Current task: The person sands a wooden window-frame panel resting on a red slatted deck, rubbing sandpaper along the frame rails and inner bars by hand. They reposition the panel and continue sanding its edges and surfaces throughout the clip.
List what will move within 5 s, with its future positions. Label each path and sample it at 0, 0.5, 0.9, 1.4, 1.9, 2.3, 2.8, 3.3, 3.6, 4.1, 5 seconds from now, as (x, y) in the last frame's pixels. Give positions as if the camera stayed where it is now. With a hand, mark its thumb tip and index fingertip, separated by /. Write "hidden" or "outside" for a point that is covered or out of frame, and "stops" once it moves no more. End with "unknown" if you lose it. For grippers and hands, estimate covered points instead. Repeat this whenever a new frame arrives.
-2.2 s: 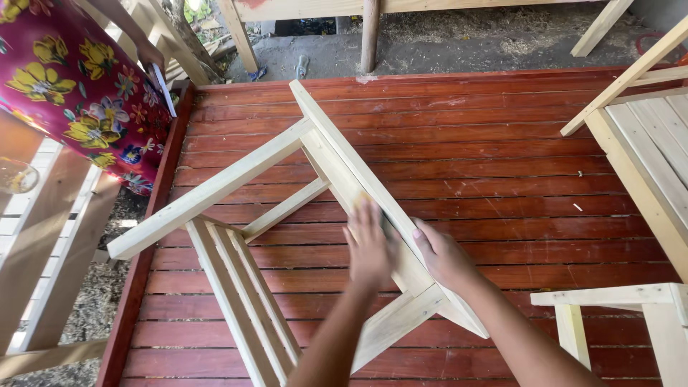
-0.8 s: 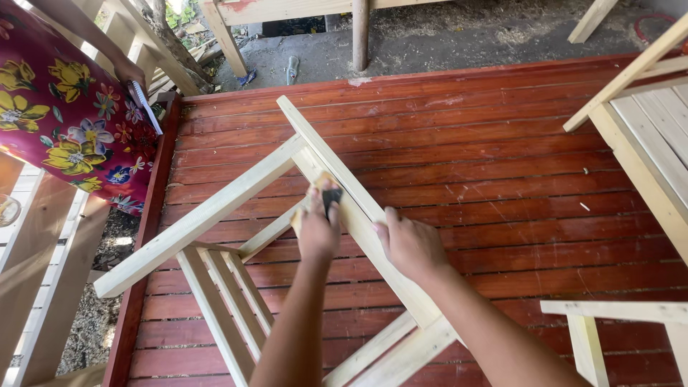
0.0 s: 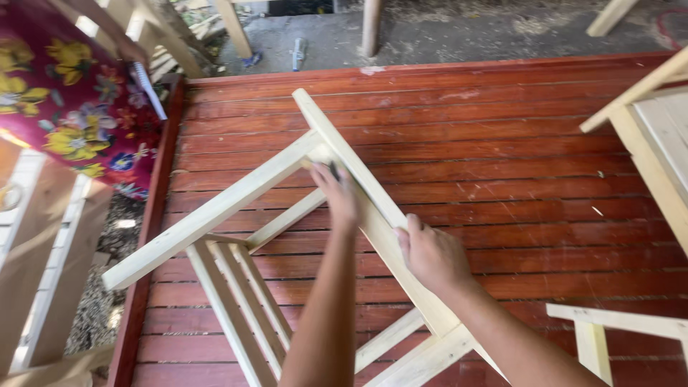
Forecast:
pale wooden table with window-frame top: (339, 242) (327, 247) (324, 250) (325, 251) (338, 252) (334, 241) (320, 251) (329, 250) (332, 250) (340, 243) (341, 241)
tan and black sandpaper sheet: (325, 164) (371, 225) (387, 275) (142, 244) (155, 241) (135, 266) (136, 268) (141, 261) (157, 252) (150, 260) (141, 274)
left hand: (341, 160)/(313, 150) (381, 215)/(348, 202) (404, 276)/(389, 257) (131, 244)/(146, 243) (183, 255)/(179, 226) (140, 295)/(158, 270) (133, 290)/(160, 268) (133, 287)/(166, 268) (165, 270)/(184, 253) (174, 267)/(180, 255) (142, 286)/(163, 275)
right hand: (400, 230)/(414, 232) (389, 220)/(403, 221) (387, 221)/(401, 223) (397, 220)/(415, 223) (218, 310)/(241, 268) (234, 309)/(229, 274) (239, 311)/(212, 282) (244, 305)/(212, 279) (240, 311)/(212, 281) (243, 313)/(216, 280) (246, 314)/(220, 280)

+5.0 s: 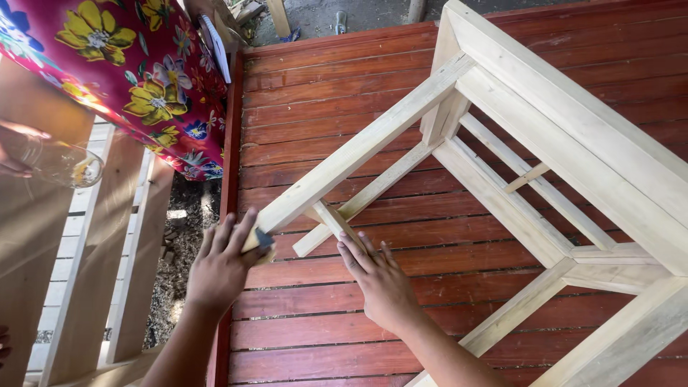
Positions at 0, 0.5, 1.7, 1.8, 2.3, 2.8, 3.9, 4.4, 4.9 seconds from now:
pale wooden table with window-frame top: (489, 183) (487, 182) (477, 184) (476, 182) (484, 181) (483, 180) (475, 181) stops
tan and black sandpaper sheet: (249, 241) (253, 235) (342, 152) (354, 139) (360, 141) (409, 104) (360, 151) (318, 178) (351, 142)
left hand: (252, 254)/(271, 242) (254, 253)/(271, 238) (351, 169)/(360, 158) (367, 153)/(378, 142) (369, 153)/(382, 142) (415, 125)/(422, 114) (354, 173)/(368, 160) (323, 200)/(334, 186) (355, 161)/(358, 134)
right hand: (371, 278)/(341, 241) (369, 280)/(339, 245) (504, 149)/(481, 107) (505, 157)/(477, 115) (501, 157)/(478, 114) (506, 162)/(482, 118) (482, 178)/(483, 117) stops

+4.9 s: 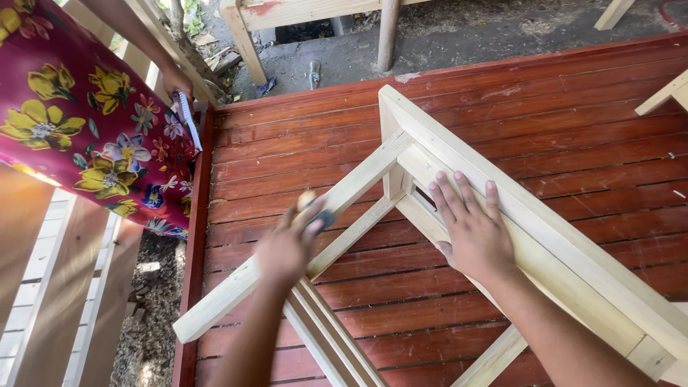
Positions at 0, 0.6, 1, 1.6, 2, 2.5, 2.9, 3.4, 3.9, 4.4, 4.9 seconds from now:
pale wooden table with window-frame top: (430, 242) (435, 243) (429, 244) (428, 246) (451, 258) (438, 249) (449, 244) (566, 229) outside outside (605, 371)
tan and black sandpaper sheet: (312, 210) (391, 156) (208, 301) (195, 324) (315, 291) (547, 223) (507, 208) (620, 140) outside (666, 277) (687, 322)
left hand: (315, 229)/(318, 201) (388, 155)/(386, 133) (206, 297)/(212, 268) (196, 328)/(197, 286) (305, 251)/(305, 253) (552, 191)/(484, 190) (519, 224)/(467, 201) (641, 149)/(601, 151) outside (675, 326)/(665, 228) (682, 361)/outside
right hand: (440, 244)/(434, 183) (435, 249)/(433, 187) (433, 244)/(433, 181) (459, 270)/(462, 215) (540, 249)/(563, 194) (545, 278)/(538, 260) (543, 283)/(541, 272) outside/(684, 228) outside outside (606, 382)/outside

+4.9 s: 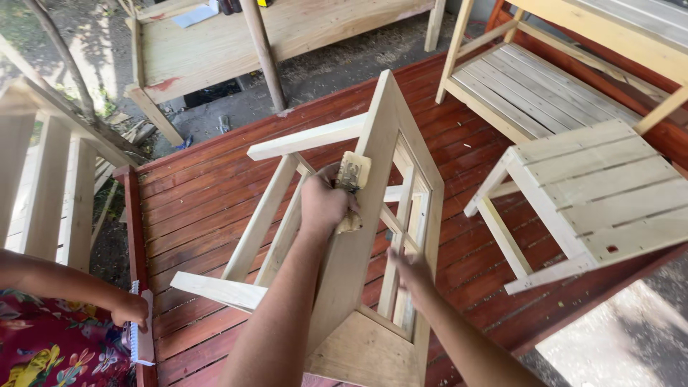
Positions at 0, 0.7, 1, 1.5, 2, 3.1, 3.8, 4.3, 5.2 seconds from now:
pale wooden table with window-frame top: (360, 231) (345, 180) (320, 186) (268, 215) (263, 219) (260, 218) stops
tan and black sandpaper sheet: (351, 188) (252, 163) (201, 187) (153, 236) (160, 225) (285, 294) (283, 255) (269, 238) (282, 247)
left hand: (350, 202)/(349, 165) (266, 174)/(253, 149) (216, 197)/(209, 187) (162, 243)/(127, 235) (206, 210)/(205, 195) (278, 250)/(262, 245) (262, 217)/(282, 215) (249, 222)/(268, 212) (296, 246)/(276, 217)
right hand: (384, 246)/(393, 263) (357, 184)/(364, 181) (325, 194)/(331, 182) (271, 240)/(279, 213) (282, 266)/(295, 240) (320, 249)/(321, 244) (314, 251)/(313, 236) (311, 252)/(314, 238) (320, 250)/(315, 229)

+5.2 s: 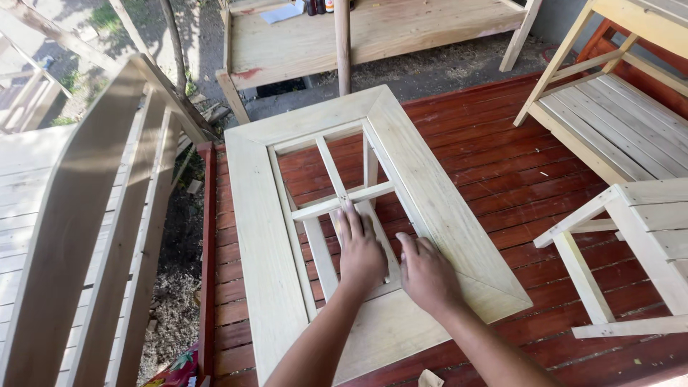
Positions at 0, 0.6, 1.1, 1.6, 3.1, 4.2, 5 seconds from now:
pale wooden table with window-frame top: (347, 212) (344, 209) (337, 212) (335, 217) (331, 215) (363, 195) (434, 199)
tan and black sandpaper sheet: (363, 245) (346, 222) (293, 214) (337, 197) (401, 199) (447, 245) (392, 289)
left hand: (377, 247)/(361, 216) (343, 235)/(345, 220) (324, 216)/(322, 197) (360, 215)/(365, 196) (432, 208)/(425, 188) (477, 274)/(479, 245) (402, 319)/(432, 287)
right hand: (405, 256)/(403, 235) (405, 233)/(400, 213) (410, 205)/(417, 176) (406, 206)/(413, 176) (445, 185)/(443, 175) (441, 146)/(433, 162) (520, 243)/(495, 238)

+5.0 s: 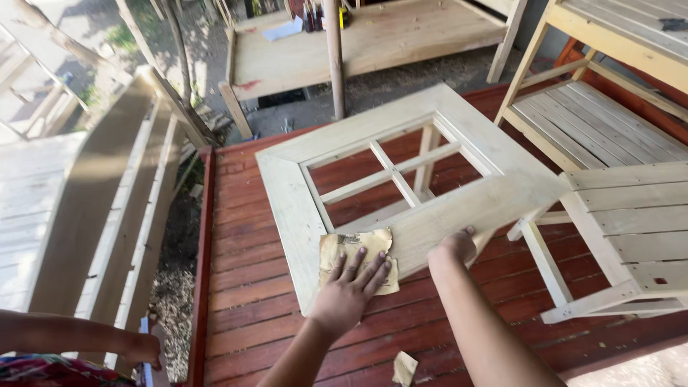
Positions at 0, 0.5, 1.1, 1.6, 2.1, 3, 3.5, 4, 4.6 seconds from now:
pale wooden table with window-frame top: (396, 183) (392, 210) stops
tan and black sandpaper sheet: (358, 261) (321, 287) (290, 286) (437, 257) (420, 260) (437, 253) (408, 260) (374, 276) (293, 283)
left hand: (367, 288)/(392, 258) (344, 322)/(347, 275) (306, 304)/(297, 278) (446, 269)/(429, 254) (439, 270)/(420, 263) (457, 253)/(436, 233) (428, 261)/(408, 241) (387, 281)/(376, 260) (315, 295)/(308, 281)
right hand: (478, 223)/(459, 221) (457, 271)/(493, 291) (437, 257)/(443, 224) (473, 248)/(459, 224) (476, 242)/(461, 219) (479, 238)/(464, 216) (448, 241)/(443, 218) (406, 248)/(401, 225) (409, 249)/(404, 227)

